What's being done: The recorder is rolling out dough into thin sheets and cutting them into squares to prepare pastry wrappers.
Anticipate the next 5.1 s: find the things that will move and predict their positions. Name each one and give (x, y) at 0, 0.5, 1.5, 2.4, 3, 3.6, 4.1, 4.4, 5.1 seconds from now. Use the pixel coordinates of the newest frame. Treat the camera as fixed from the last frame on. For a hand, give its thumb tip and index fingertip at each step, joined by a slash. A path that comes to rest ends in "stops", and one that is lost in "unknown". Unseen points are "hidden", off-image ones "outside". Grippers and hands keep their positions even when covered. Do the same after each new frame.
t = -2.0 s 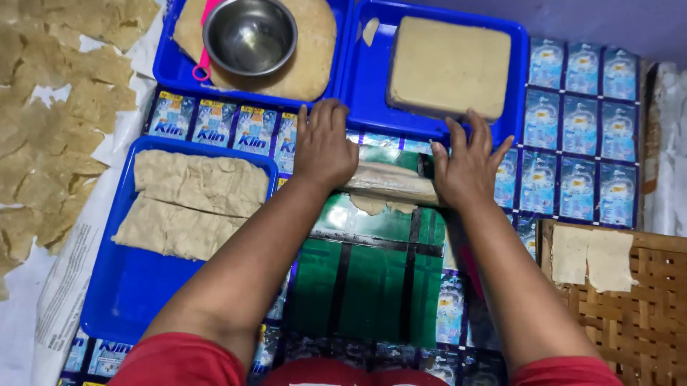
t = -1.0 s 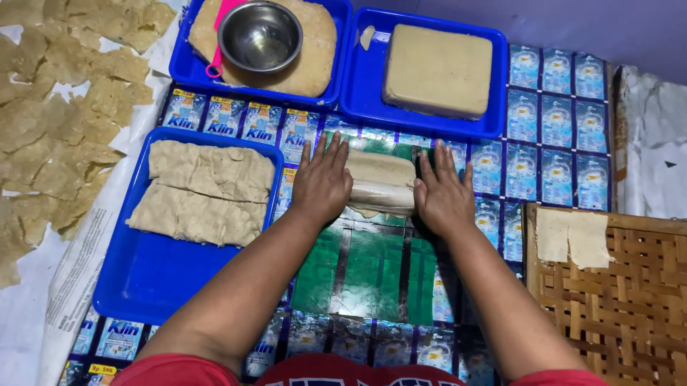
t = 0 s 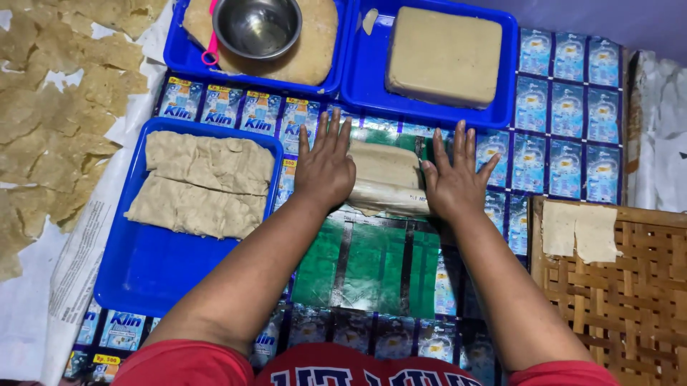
wooden rolling pin: (386, 198) (382, 215) (380, 198) (374, 222) (380, 192) (380, 182) (373, 222) (376, 233) (324, 201)
pink plastic spatula: (481, 251) (481, 251) (481, 251) (481, 251) (481, 251) (481, 251) (481, 251) (481, 251) (438, 282)
left hand: (348, 156)/(348, 120) (346, 189)/(344, 156) (344, 154)/(339, 122) (341, 216)/(335, 183) (344, 146)/(339, 116) (347, 138)/(341, 106) (339, 234)/(336, 203) (343, 239)/(338, 216) (324, 253)/(311, 229)
right hand: (426, 160)/(439, 131) (422, 197)/(423, 174) (423, 159)/(437, 132) (407, 221)/(427, 193) (419, 155)/(434, 128) (415, 145)/(428, 116) (403, 240)/(416, 211) (425, 246)/(430, 219) (436, 271)/(442, 264)

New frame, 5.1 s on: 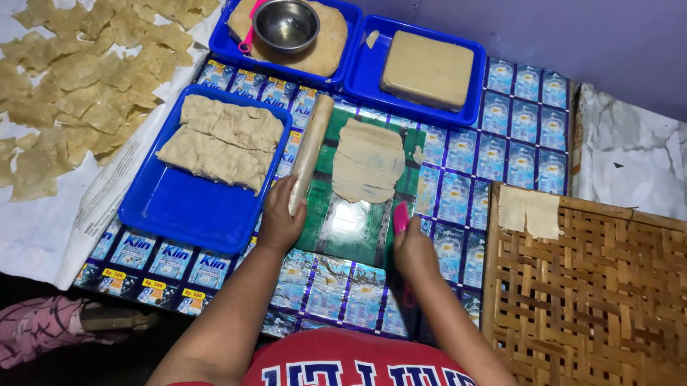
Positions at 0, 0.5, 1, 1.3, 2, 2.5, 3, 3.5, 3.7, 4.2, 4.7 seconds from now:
pink plastic spatula: (403, 244) (390, 239) (400, 221) (402, 208) (465, 211) (445, 193) (424, 187) (394, 182) (396, 196) (363, 260) (361, 242)
right hand: (401, 234)/(408, 231) (386, 221)/(394, 217) (391, 198)/(400, 196) (394, 182)/(403, 181) (433, 196)/(447, 183) (414, 187)/(418, 182) (386, 175)/(392, 176) (350, 174)/(358, 169) (358, 187)/(364, 175) (344, 230)/(356, 224) (342, 207)/(353, 203)

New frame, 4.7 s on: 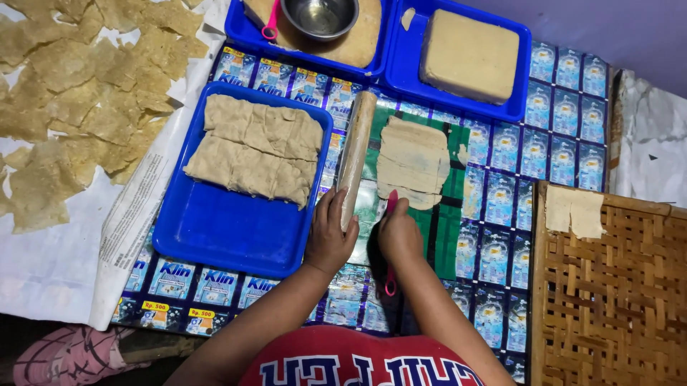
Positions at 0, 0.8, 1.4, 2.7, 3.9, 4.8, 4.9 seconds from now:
pink plastic spatula: (391, 240) (391, 198) (502, 184) (452, 158) (480, 175) (463, 215) (451, 214)
right hand: (389, 218)/(398, 212) (389, 175)/(397, 174) (487, 184)/(490, 179) (431, 165)/(436, 162) (471, 167)/(457, 163) (451, 211)/(452, 217) (437, 209)/(439, 216)

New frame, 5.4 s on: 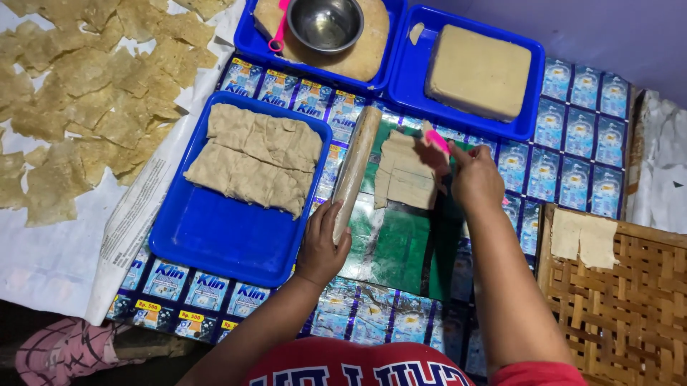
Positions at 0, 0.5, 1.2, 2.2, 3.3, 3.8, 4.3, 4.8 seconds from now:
pink plastic spatula: (462, 162) (465, 194) (449, 226) (419, 211) (459, 224) stops
cut dough square: (411, 189) (411, 189) (411, 189) (398, 188) (483, 227) (614, 258) (634, 251) (648, 258)
left hand: (347, 229)/(342, 203) (347, 228)/(341, 203) (374, 228)/(374, 194) (387, 153)/(409, 175) (477, 206)/(480, 198) (608, 234)/(614, 232) (647, 230)/(660, 223) (646, 233)/(654, 224)
right hand: (455, 168)/(447, 148) (460, 197)/(463, 192) (449, 220)/(451, 230) (416, 222)/(420, 216) (530, 242)/(509, 233) (654, 289)/(639, 275) (653, 284)/(643, 273) (681, 290)/(670, 278)

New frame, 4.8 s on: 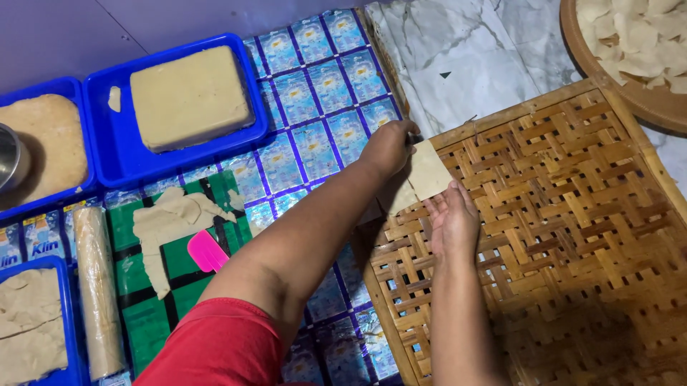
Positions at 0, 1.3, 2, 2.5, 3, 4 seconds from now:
wooden rolling pin: (98, 293) (98, 293) (98, 293) (98, 293) (98, 293) (86, 261)
pink plastic spatula: (213, 258) (213, 258) (212, 333) (176, 247) (233, 270) (194, 280)
thin dough sheet: (172, 217) (172, 217) (172, 217) (158, 218) (102, 238) (102, 238)
cut dough square: (427, 170) (411, 177) stops
left hand: (413, 150)/(416, 136) (163, 297)/(165, 277) (125, 342)/(90, 318) (126, 342)/(98, 314) (130, 338)/(103, 310) (140, 304)/(94, 279)
right hand: (457, 187)/(454, 177) (293, 287)/(294, 281) (225, 342)/(209, 329) (175, 254)/(171, 237) (233, 270)/(239, 253) (212, 283)/(188, 274)

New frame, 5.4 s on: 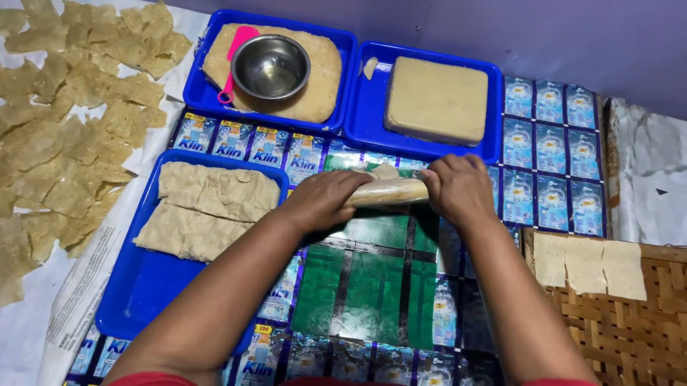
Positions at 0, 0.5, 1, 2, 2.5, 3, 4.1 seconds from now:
wooden rolling pin: (386, 192) (389, 185) (390, 201) (387, 234) (381, 264) (380, 230) (367, 255)
left hand: (349, 211)/(368, 177) (363, 151)/(351, 157) (361, 169)/(352, 174) (362, 214)/(360, 183) (349, 270)/(352, 237) (357, 206)/(354, 181) (347, 241)/(339, 213)
right hand: (423, 172)/(433, 172) (432, 167)/(440, 179) (433, 185)/(439, 195) (418, 219)/(425, 189) (406, 274)/(425, 242) (409, 207)/(421, 181) (384, 246)/(401, 217)

